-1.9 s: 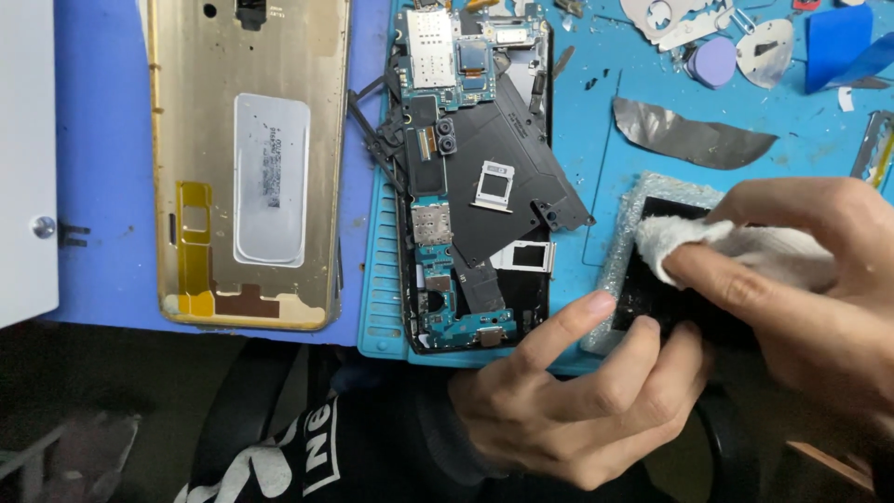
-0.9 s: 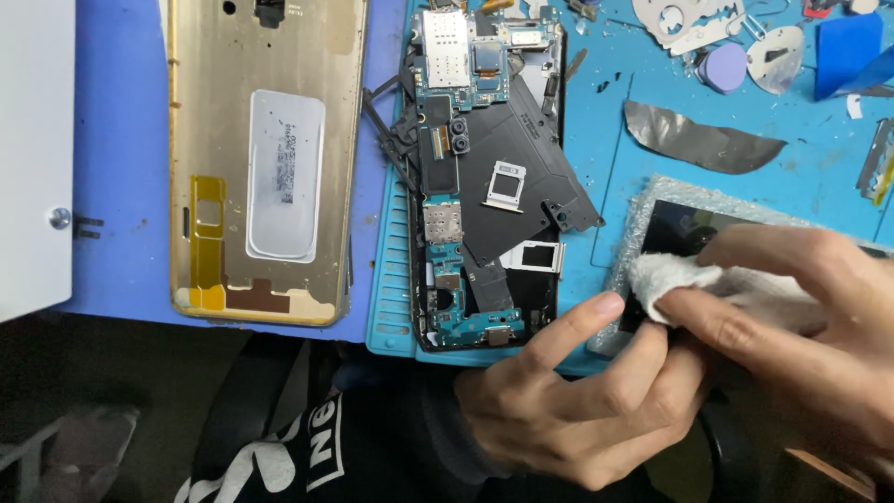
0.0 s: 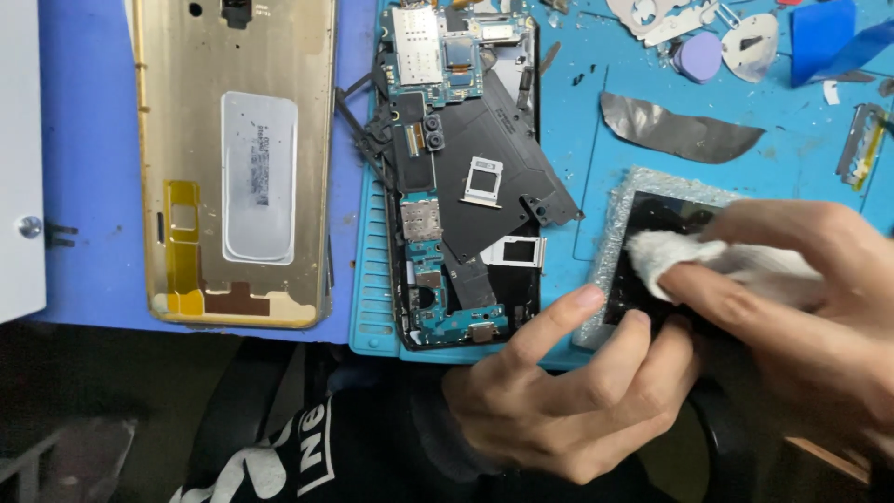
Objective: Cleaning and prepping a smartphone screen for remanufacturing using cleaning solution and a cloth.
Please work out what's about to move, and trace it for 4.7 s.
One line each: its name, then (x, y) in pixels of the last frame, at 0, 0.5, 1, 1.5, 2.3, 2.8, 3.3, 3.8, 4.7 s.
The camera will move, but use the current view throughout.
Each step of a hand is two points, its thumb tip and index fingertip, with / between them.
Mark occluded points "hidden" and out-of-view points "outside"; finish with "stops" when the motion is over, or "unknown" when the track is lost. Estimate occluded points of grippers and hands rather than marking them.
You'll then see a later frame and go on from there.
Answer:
white cleaning cloth: (719, 264) (714, 266) (726, 267) (742, 260) (762, 257) (769, 259) (773, 254) (772, 254) (751, 259)
left hand: (670, 345)/(697, 331) (676, 355)/(696, 346) (678, 354)/(701, 341) (689, 359)/(710, 349) (685, 344)/(701, 342) (685, 349)/(700, 346) (692, 353)/(704, 349) (689, 353)/(706, 348) (685, 356)/(698, 350)
right hand: (689, 307)/(669, 282) (701, 306)/(665, 269) (712, 299)/(698, 287) (722, 292)/(705, 279) (711, 290)/(700, 261) (727, 302)/(702, 266) (712, 283)/(731, 294) (733, 290)/(698, 257) (734, 307)/(709, 262)

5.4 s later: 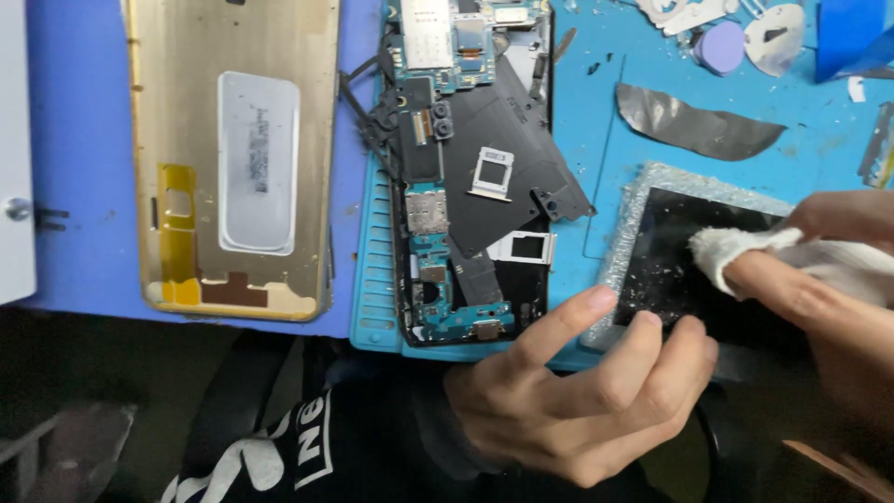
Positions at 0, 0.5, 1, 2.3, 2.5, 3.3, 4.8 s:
white cleaning cloth: (782, 261) (758, 256) (739, 254) (765, 260) (818, 269) (812, 271) (786, 249)
left hand: (691, 344)/(701, 335) (692, 348)/(703, 341) (692, 346)/(712, 339) (700, 354)/(730, 349) (701, 348)/(731, 350) (697, 350)/(735, 348) (702, 350)/(741, 349)
right hand: (734, 297)/(720, 274) (730, 296)/(691, 261) (702, 278)/(689, 245) (738, 290)/(742, 284) (744, 274)/(764, 292) (753, 279)/(786, 253) (748, 271)/(764, 242)

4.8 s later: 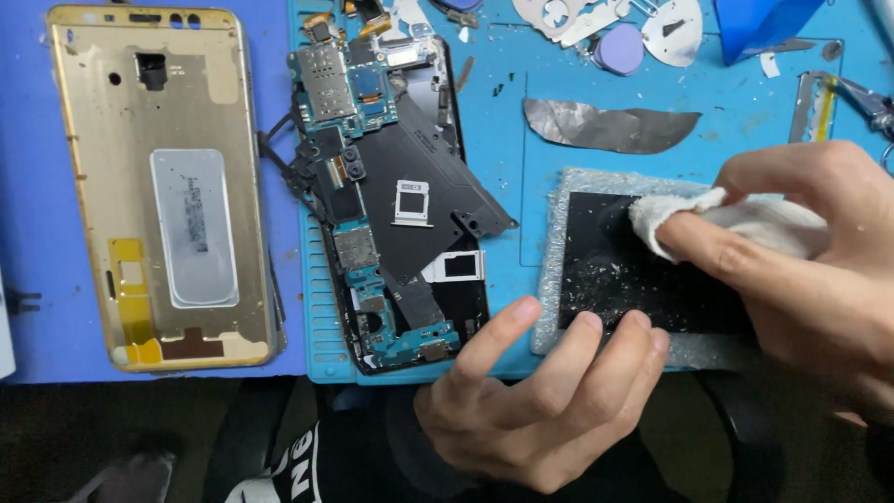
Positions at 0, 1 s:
white cleaning cloth: (722, 225) (724, 244)
right hand: (690, 251)/(702, 221) (736, 287)/(707, 242)

